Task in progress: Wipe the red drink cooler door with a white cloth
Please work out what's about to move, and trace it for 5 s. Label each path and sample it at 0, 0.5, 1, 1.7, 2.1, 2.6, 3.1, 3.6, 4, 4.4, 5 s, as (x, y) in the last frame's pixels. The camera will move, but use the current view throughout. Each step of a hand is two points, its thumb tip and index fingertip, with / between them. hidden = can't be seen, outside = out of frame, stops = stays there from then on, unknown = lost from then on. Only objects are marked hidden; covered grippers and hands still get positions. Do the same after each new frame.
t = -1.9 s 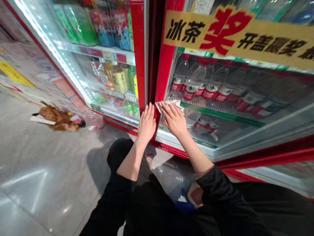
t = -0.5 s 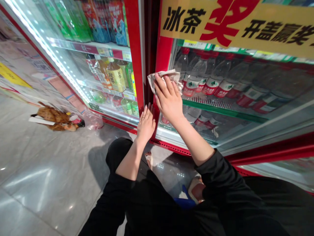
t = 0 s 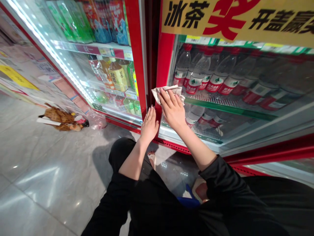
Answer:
white cloth: (168, 94) (171, 103) (171, 109) (166, 108) (172, 109) (175, 110) (180, 114) (182, 117) (179, 115) (187, 114) (192, 117)
left hand: (156, 122)/(157, 107) (155, 124)/(155, 111) (153, 125)/(155, 112) (153, 124)/(155, 112) (154, 124)/(156, 112) (155, 124)/(158, 110) (157, 124)/(162, 110) (160, 123)/(165, 110) (163, 123)/(168, 111) (168, 124)/(173, 111) (171, 124)/(177, 113)
right hand: (164, 107)/(157, 94) (166, 114)/(160, 102) (166, 118)/(160, 107) (161, 117)/(156, 107) (166, 119)/(162, 108) (169, 119)/(166, 108) (175, 122)/(170, 112) (177, 125)/(171, 116) (174, 124)/(167, 115) (180, 123)/(175, 112) (184, 126)/(178, 116)

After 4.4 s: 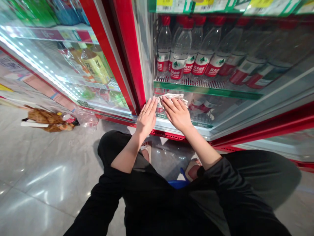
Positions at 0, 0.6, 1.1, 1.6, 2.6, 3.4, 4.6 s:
white cloth: (172, 101) (177, 104) (185, 102) (194, 103) (204, 108) (205, 105) (211, 110)
left hand: (153, 114)/(157, 100) (157, 114)/(162, 101) (158, 114)/(164, 102) (163, 113)/(170, 100) (168, 113)/(176, 101) (175, 114)/(185, 99) (183, 112)/(191, 97)
right hand: (165, 111)/(160, 100) (170, 114)/(164, 104) (177, 112)/(171, 102) (187, 114)/(181, 103) (195, 117)/(188, 107) (195, 116)/(189, 105) (203, 120)/(194, 111)

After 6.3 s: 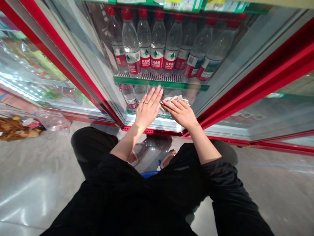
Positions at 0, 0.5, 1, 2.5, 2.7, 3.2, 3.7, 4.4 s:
white cloth: (175, 102) (181, 102) (183, 100) (185, 106) (197, 101) (196, 103) (199, 96) (201, 99)
left hand: (156, 106)/(162, 90) (162, 107)/(168, 92) (163, 106)/(170, 91) (167, 107)/(177, 93) (168, 107)/(179, 93) (171, 107)/(181, 94) (174, 106)/(187, 91) (178, 106)/(189, 93)
right hand: (172, 111)/(161, 105) (176, 111)/(167, 104) (177, 110)/(170, 99) (181, 114)/(173, 106) (189, 110)/(186, 98) (191, 111)/(186, 100) (187, 107)/(186, 95) (192, 109)/(191, 96)

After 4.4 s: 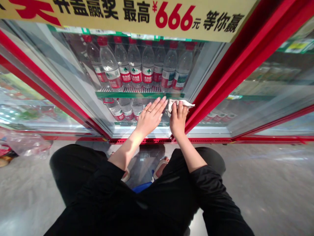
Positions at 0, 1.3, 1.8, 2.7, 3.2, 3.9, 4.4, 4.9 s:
white cloth: (180, 106) (178, 110) (179, 113) (174, 103) (170, 102) (156, 99) (153, 101) (151, 101)
left hand: (159, 115)/(166, 102) (137, 118)/(145, 106) (144, 116)/(154, 106) (137, 118)/(145, 105) (133, 116)/(139, 103) (127, 115)/(131, 101) (118, 118)/(121, 103) (114, 117)/(116, 101)
right hand: (174, 115)/(171, 104) (166, 116)/(177, 107) (168, 117)/(182, 110) (162, 111)/(175, 101) (158, 109)/(170, 98) (145, 109)/(151, 97) (145, 112)/(147, 99) (144, 111)/(147, 96)

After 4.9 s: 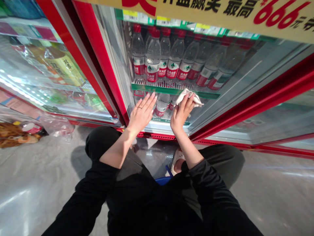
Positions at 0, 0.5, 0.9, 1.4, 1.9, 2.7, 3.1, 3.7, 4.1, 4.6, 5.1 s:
white cloth: (188, 98) (185, 100) (173, 103) (165, 100) (163, 94) (165, 98) (156, 95) (156, 91) (164, 93) (160, 97) (152, 95)
left hand: (151, 111)/(157, 95) (150, 110)/(155, 95) (149, 110)/(154, 95) (144, 108)/(148, 92) (142, 108)/(144, 92) (139, 107)/(141, 92) (138, 107)/(140, 92) (137, 106)/(137, 91) (136, 106)/(137, 91) (136, 106)/(136, 91) (134, 105)/(134, 91)
right hand: (177, 107)/(184, 93) (179, 110)/(177, 100) (172, 110)/(165, 103) (164, 108)/(155, 101) (161, 104)/(153, 94) (164, 107)/(155, 98) (155, 105)/(146, 95) (155, 102)/(146, 91) (162, 104)/(154, 93) (160, 106)/(151, 97) (153, 106)/(143, 96)

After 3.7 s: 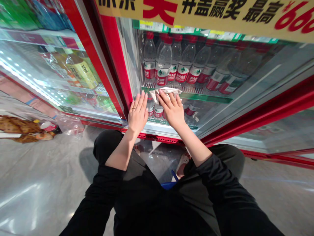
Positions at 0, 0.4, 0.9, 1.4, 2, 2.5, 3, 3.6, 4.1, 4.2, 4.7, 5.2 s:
white cloth: (165, 94) (174, 97) (170, 101) (162, 98) (157, 93) (156, 91) (161, 90) (159, 93) (160, 100) (156, 98) (158, 101) (157, 102)
left hand: (146, 108)/(147, 94) (145, 109)/(147, 95) (145, 108)/(146, 94) (144, 108)/(144, 94) (142, 108)/(142, 94) (140, 107)/(140, 93) (139, 108)/(139, 94) (137, 111)/(138, 96) (135, 112)/(136, 98) (135, 112)/(136, 98) (134, 112)/(134, 97) (133, 112)/(132, 97)
right hand: (164, 105)/(155, 95) (171, 108)/(164, 96) (169, 109)/(160, 100) (162, 109)/(152, 99) (157, 105)/(148, 94) (156, 104)/(147, 93) (160, 103)/(152, 90) (158, 106)/(150, 93) (160, 110)/(151, 100) (156, 108)/(147, 98) (159, 110)/(150, 100) (158, 110)/(149, 101)

